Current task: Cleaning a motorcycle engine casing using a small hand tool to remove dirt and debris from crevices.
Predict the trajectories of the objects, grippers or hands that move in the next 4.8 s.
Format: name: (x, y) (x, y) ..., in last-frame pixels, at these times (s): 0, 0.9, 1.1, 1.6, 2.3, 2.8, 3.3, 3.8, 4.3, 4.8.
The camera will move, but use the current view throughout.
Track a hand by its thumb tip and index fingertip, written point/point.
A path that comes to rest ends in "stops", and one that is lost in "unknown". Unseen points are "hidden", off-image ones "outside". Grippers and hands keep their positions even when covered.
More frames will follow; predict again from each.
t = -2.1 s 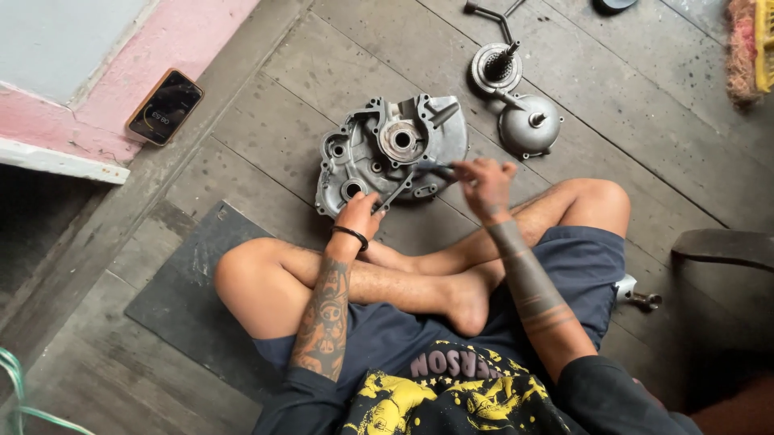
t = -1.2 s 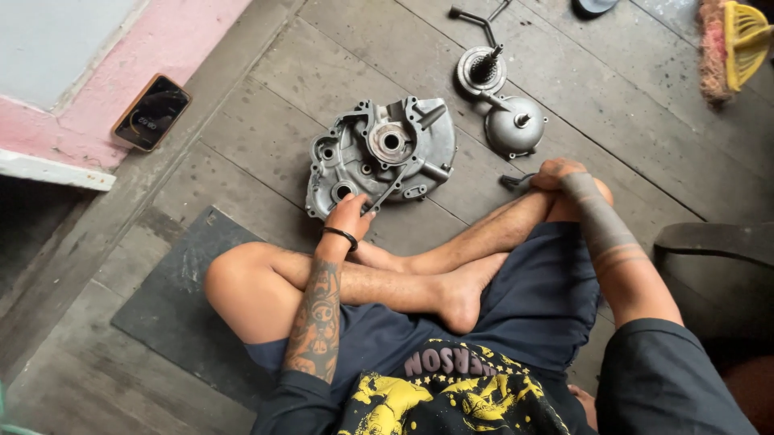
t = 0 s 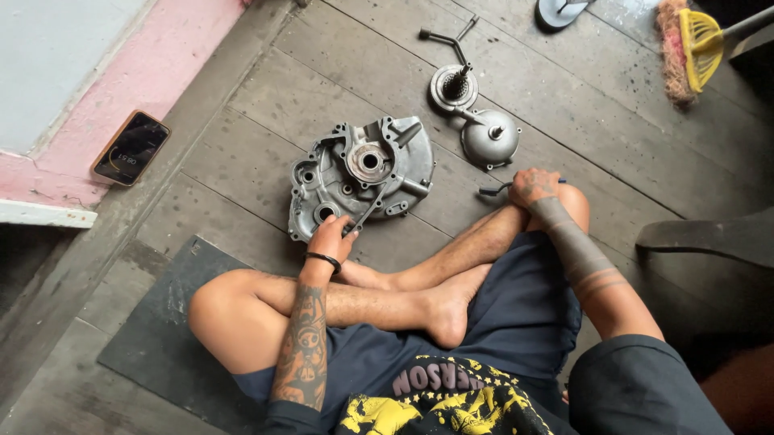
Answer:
blue toothbrush: (522, 186) (520, 187) (488, 194) (463, 198) (464, 195) (467, 193) (461, 194) (456, 194) (454, 186) (449, 185)
right hand: (518, 184)/(522, 190) (510, 185)/(515, 192) (476, 202)/(486, 191) (440, 197)/(459, 198) (440, 192)/(460, 195) (442, 188)/(464, 194) (434, 193)/(456, 196) (429, 194)/(451, 194) (426, 182)/(449, 186) (422, 182)/(443, 185)

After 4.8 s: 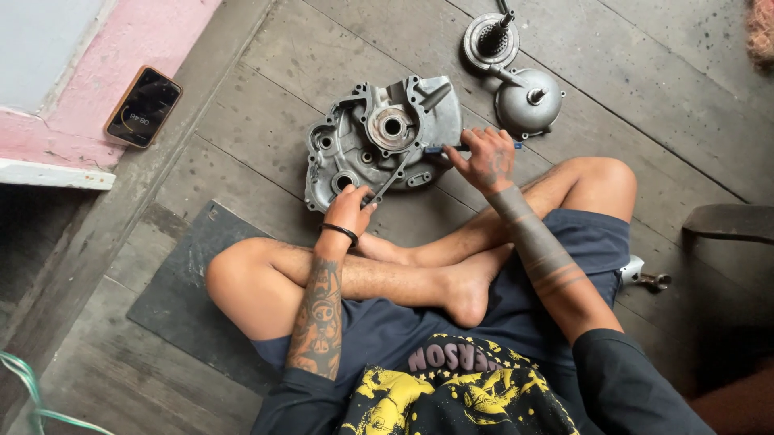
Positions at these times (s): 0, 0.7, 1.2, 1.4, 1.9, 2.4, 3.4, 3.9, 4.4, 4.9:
blue toothbrush: (473, 147) (472, 146) (458, 148) (458, 146) (451, 148) (424, 132) (450, 132) (479, 135) (455, 142) (461, 141)
right hand: (443, 144)/(466, 147) (443, 144)/(465, 148) (430, 149)/(452, 150) (431, 145)/(452, 146) (425, 153)/(443, 148) (408, 142)/(411, 144) (420, 148)/(438, 142) (445, 136)/(456, 131) (442, 135)/(450, 141) (452, 134)/(456, 139)

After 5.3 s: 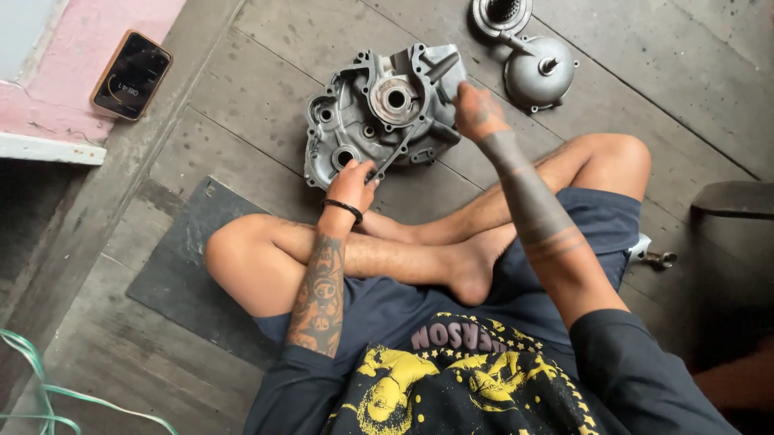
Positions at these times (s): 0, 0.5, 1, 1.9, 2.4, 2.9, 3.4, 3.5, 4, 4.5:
blue toothbrush: (469, 109) (445, 120) (439, 139) (457, 115) (440, 127) (461, 118) (457, 126) (466, 130) (436, 164) (458, 123)
left hand: (377, 183)/(376, 175) (377, 183)/(376, 173) (374, 186)/(373, 176) (377, 185)/(379, 174) (377, 184)/(377, 174) (376, 183)/(376, 174) (380, 184)/(380, 173) (383, 184)/(380, 174) (364, 175)/(363, 168) (323, 159)/(307, 150)
right hand: (458, 99)/(461, 103) (441, 110)/(441, 112) (438, 137)/(437, 136) (433, 127)/(438, 126) (414, 137)/(421, 131) (429, 123)/(437, 121) (430, 129)/(438, 127) (439, 129)/(446, 127) (406, 169)/(410, 164) (427, 129)/(434, 125)

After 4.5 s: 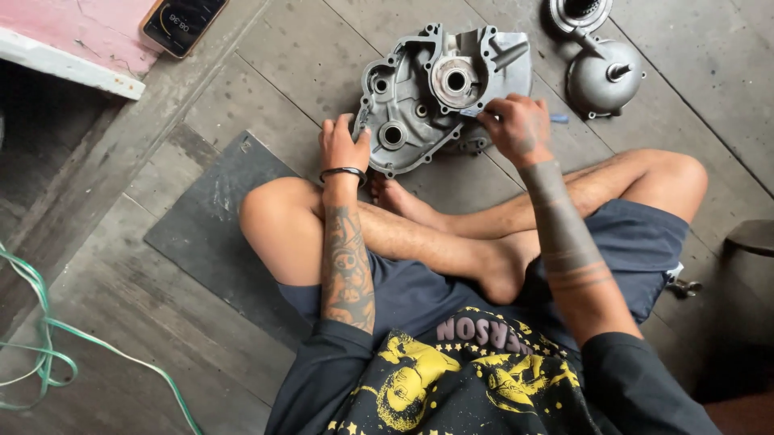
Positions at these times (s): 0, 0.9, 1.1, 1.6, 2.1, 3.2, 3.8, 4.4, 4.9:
blue toothbrush: (514, 116) (410, 137) (403, 155) (410, 160) (452, 136) (448, 150) (418, 104) (434, 67) (424, 100)
left hand: (369, 132)/(353, 120) (348, 129)/(355, 126) (350, 131)/(359, 130) (348, 130)/(356, 128) (355, 134)/(358, 132) (358, 137)/(359, 134) (358, 141)/(359, 135) (360, 145)/(357, 124) (358, 143)/(358, 113)
right hand: (481, 117)/(488, 114) (395, 140)/(393, 144) (385, 150)/(384, 153) (385, 156)/(389, 166) (427, 151)/(429, 160) (433, 154)/(435, 155) (387, 127)/(390, 126) (398, 62)/(402, 57) (389, 100)/(390, 97)

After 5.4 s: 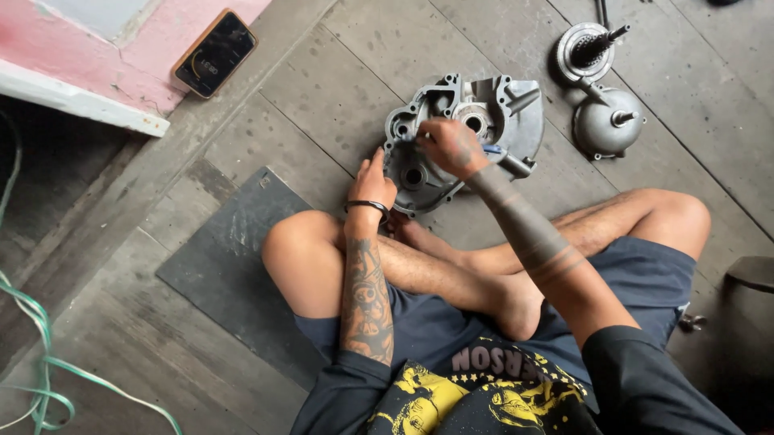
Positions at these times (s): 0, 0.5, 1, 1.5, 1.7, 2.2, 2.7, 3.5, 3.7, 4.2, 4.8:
blue toothbrush: (452, 145) (446, 135) (446, 129) (445, 132) (465, 125) (464, 121) (465, 124) (474, 117) (450, 121) (454, 130) (451, 166)
left hand: (379, 180)/(380, 151) (385, 180)/(382, 152) (391, 180)/(386, 151) (399, 179)/(386, 151) (399, 178)/(385, 151) (400, 179)/(385, 151) (400, 181)/(385, 153) (400, 180)/(384, 151) (401, 179)/(385, 150) (397, 179)/(382, 151) (394, 180)/(381, 153)
right hand: (423, 142)/(423, 137) (411, 125)/(408, 117) (406, 122)/(406, 118) (413, 121)/(416, 120) (432, 118)/(437, 111) (426, 135)/(409, 118) (425, 138)/(407, 119) (425, 130)/(428, 106) (406, 138)/(413, 123) (412, 133)/(422, 127) (412, 169)/(417, 170)

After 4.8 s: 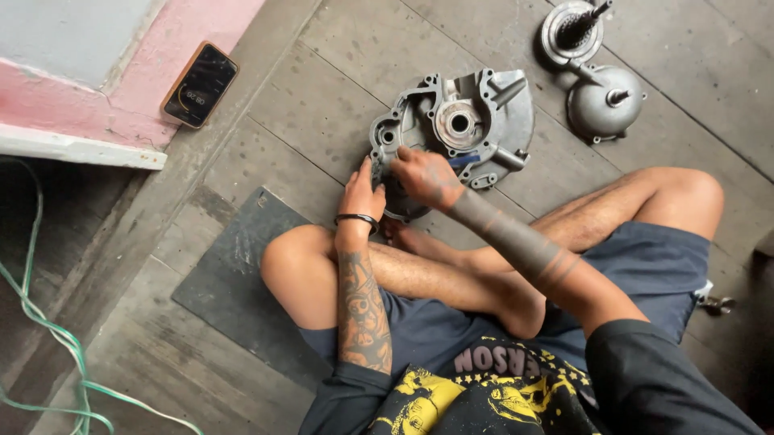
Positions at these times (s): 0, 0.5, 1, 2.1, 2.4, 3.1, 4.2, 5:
blue toothbrush: (435, 167) (445, 183) (455, 192) (526, 146) (480, 168) (494, 159) (532, 157) (519, 178)
right hand: (397, 173)/(402, 174) (418, 196)/(418, 193) (428, 202)/(430, 205) (484, 153)/(481, 154) (452, 180)/(449, 185) (468, 156)/(470, 157) (502, 152)/(504, 151) (493, 175)/(496, 173)

